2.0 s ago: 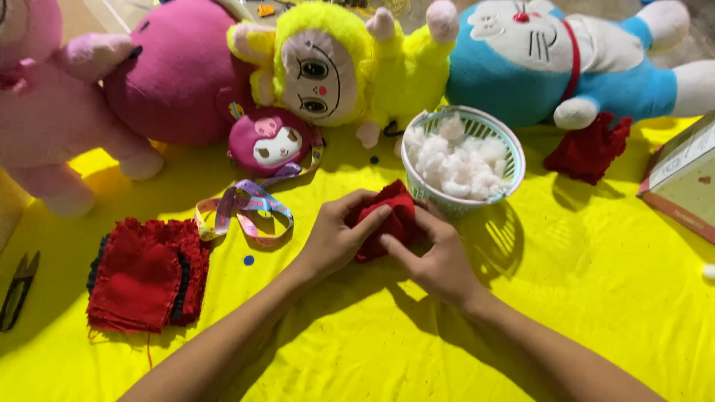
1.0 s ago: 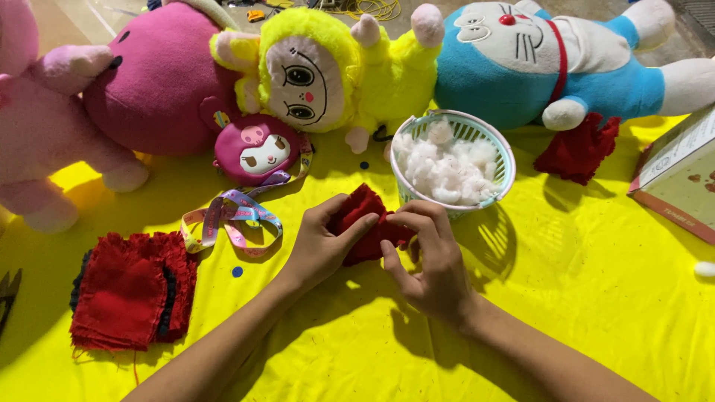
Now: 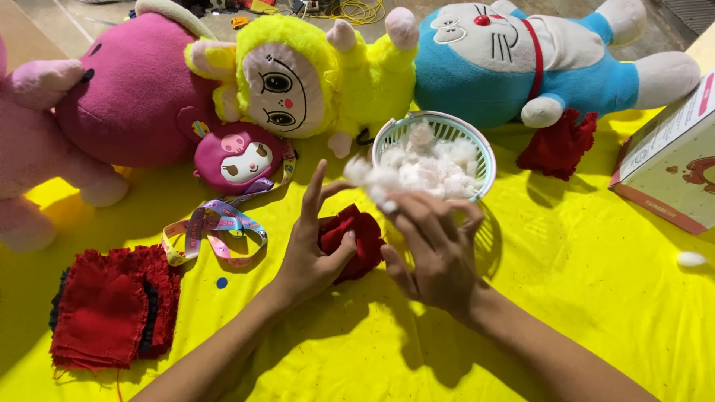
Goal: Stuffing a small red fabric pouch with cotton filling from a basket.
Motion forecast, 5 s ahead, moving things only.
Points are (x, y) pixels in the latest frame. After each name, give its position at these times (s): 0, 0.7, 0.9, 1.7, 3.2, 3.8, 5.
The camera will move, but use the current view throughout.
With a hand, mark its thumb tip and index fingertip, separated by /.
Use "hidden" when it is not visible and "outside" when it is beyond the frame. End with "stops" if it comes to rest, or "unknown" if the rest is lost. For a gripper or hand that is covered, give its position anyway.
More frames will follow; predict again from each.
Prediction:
small red fabric pouch: (351, 242) (358, 259) (358, 262) (353, 258) (357, 254) (357, 260) (348, 245)
white cotton tuft: (373, 182) (370, 226) (372, 231) (382, 230) (368, 222) hidden (386, 246)
left hand: (350, 233)/(322, 164) (359, 252)/(364, 207) (360, 249)/(363, 209) (351, 230)/(360, 219) (356, 223)/(361, 214) (361, 238)/(364, 219) (349, 225)/(341, 215)
right hand: (381, 250)/(386, 209) (374, 239)/(391, 223) (377, 239)/(374, 213) (379, 231)/(375, 210) (405, 204)/(413, 204) (370, 238)/(360, 218) (363, 245)/(362, 239)

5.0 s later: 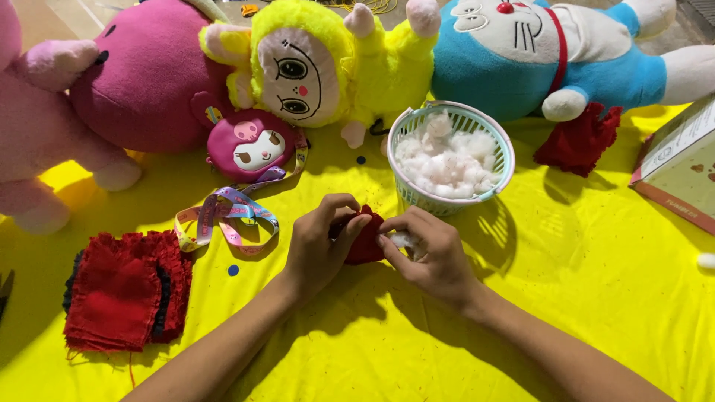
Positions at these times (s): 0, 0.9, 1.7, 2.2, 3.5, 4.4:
white cotton tuft: (401, 239) (392, 228) (395, 231) (392, 229) hidden hidden
left hand: (364, 216)/(356, 206) (376, 245)/(381, 206) (380, 247)/(377, 198) (381, 249)/(382, 203) (381, 249)/(381, 201) (381, 253)/(385, 205)
right hand: (378, 237)/(377, 231) (393, 230)/(383, 212) (410, 223)/(395, 201) (390, 233)/(389, 196) (394, 241)/(375, 223) (387, 235)/(380, 225)

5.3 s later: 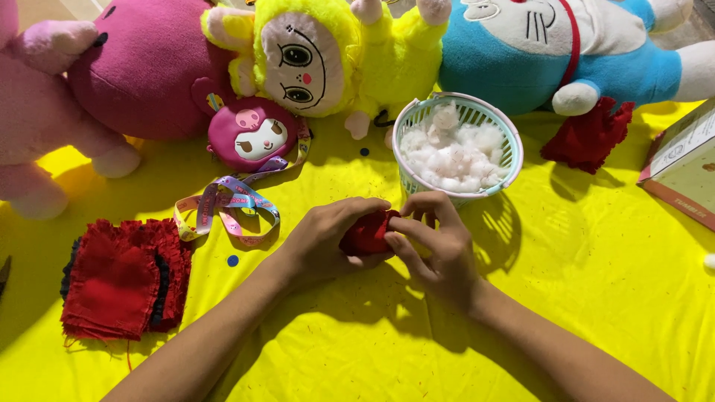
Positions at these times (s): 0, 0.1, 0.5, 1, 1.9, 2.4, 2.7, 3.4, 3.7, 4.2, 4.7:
small red fabric pouch: (368, 233) (368, 233) (367, 224) (371, 222) (375, 232) (375, 244) (374, 255) (374, 217) (372, 222) (382, 212) (380, 226)
left hand: (385, 256)/(390, 202) (382, 257)/(387, 202) (373, 250)/(379, 192) (371, 218)/(374, 199) (363, 211)/(376, 209) (361, 214)/(375, 211) (375, 223)/(389, 222) (360, 198)/(364, 209) (348, 194)/(374, 188) (380, 240)/(367, 176) (368, 216)/(379, 209)
right hand: (389, 233)/(387, 225) (379, 246)/(385, 231) (385, 233)/(384, 227) (375, 242)/(376, 214) (378, 245)/(379, 216) (368, 266)/(367, 236) (368, 280)/(380, 271) (376, 244)/(388, 218) (390, 227)/(392, 222) (389, 232)/(394, 202) (377, 249)/(383, 221)

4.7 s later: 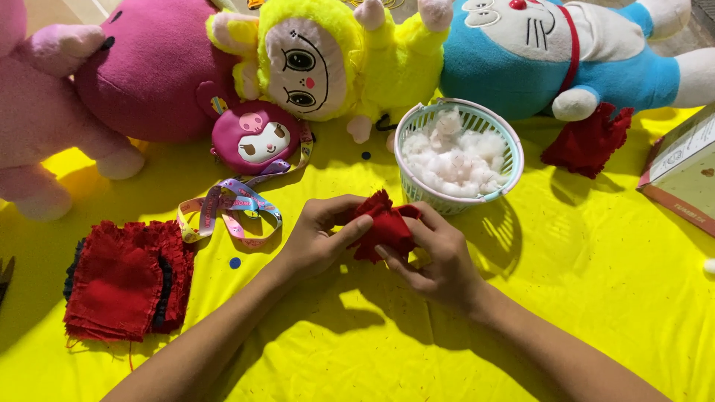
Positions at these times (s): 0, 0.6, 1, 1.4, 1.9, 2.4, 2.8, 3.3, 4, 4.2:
small red fabric pouch: (382, 228) (370, 247) (370, 248) (377, 216) (382, 218) (363, 224) (360, 235) (364, 229) (364, 198) (371, 216)
left hand: (371, 218)/(382, 211) (375, 213)/(386, 227) (376, 214)/(386, 227) (387, 234)/(385, 203) (386, 234)/(381, 200) (357, 198)/(371, 187) (374, 215)/(374, 222) (375, 201)/(377, 212) (378, 216)/(364, 180) (378, 215)/(372, 198)
right hand: (379, 251)/(385, 223) (382, 249)/(384, 260) (383, 252)/(387, 262) (381, 235)/(386, 210) (391, 233)/(397, 217) (378, 257)/(379, 231) (374, 261)/(370, 249) (362, 256)/(366, 252) (410, 214)/(417, 189) (439, 198)/(445, 168)

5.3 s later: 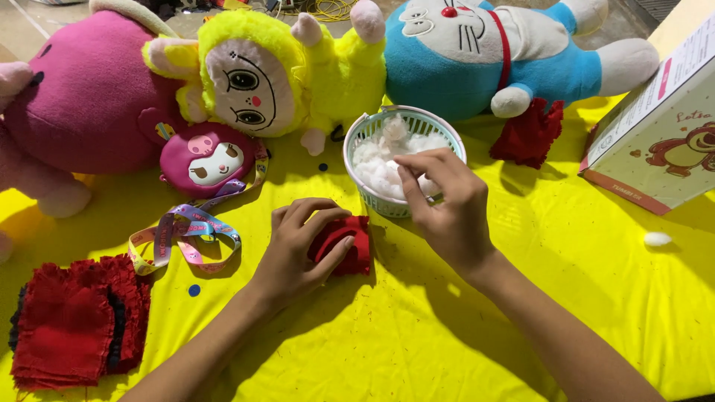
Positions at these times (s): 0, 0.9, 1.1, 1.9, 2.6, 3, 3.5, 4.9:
small red fabric pouch: (341, 246) (348, 252) (348, 252) (348, 252) (348, 252) (348, 252) (348, 252) (316, 238)
white cotton tuft: (393, 168) (388, 141) (389, 156) (395, 169) (437, 149) (390, 173) (418, 163) hidden
left hand: (349, 240)/(348, 215) (385, 160)/(389, 120) (378, 165)/(383, 156) (385, 177)/(394, 166) (361, 171)/(367, 156) (377, 182)/(380, 157) (386, 193)/(392, 172) (337, 262)/(322, 212)
right hand: (400, 169)/(393, 161) (388, 146)/(378, 122) (395, 168)/(383, 144) (408, 169)/(407, 164) (460, 140)/(461, 141) (413, 186)/(393, 174) (426, 171)/(427, 141) (345, 250)/(336, 245)

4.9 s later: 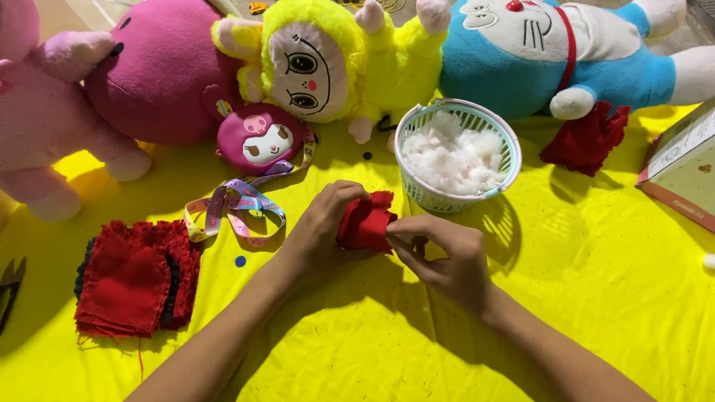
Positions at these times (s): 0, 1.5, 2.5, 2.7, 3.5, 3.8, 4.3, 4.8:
small red fabric pouch: (365, 222) (369, 227) (360, 239) (365, 246) (368, 239) (371, 235) (365, 235) (364, 255)
left hand: (377, 249)/(370, 198) (368, 241)/(381, 211) (362, 209)/(385, 229) (369, 219)/(394, 230) (365, 212)/(386, 199) (371, 218)/(380, 216) (362, 211)/(375, 220) (375, 223)/(383, 249)
right hand: (393, 236)/(387, 231) (398, 230)/(390, 217) (382, 258)/(363, 237) (372, 262)/(365, 257) (372, 239)/(368, 236) (382, 235)/(384, 228) (367, 259)/(373, 236) (358, 275)/(376, 270)

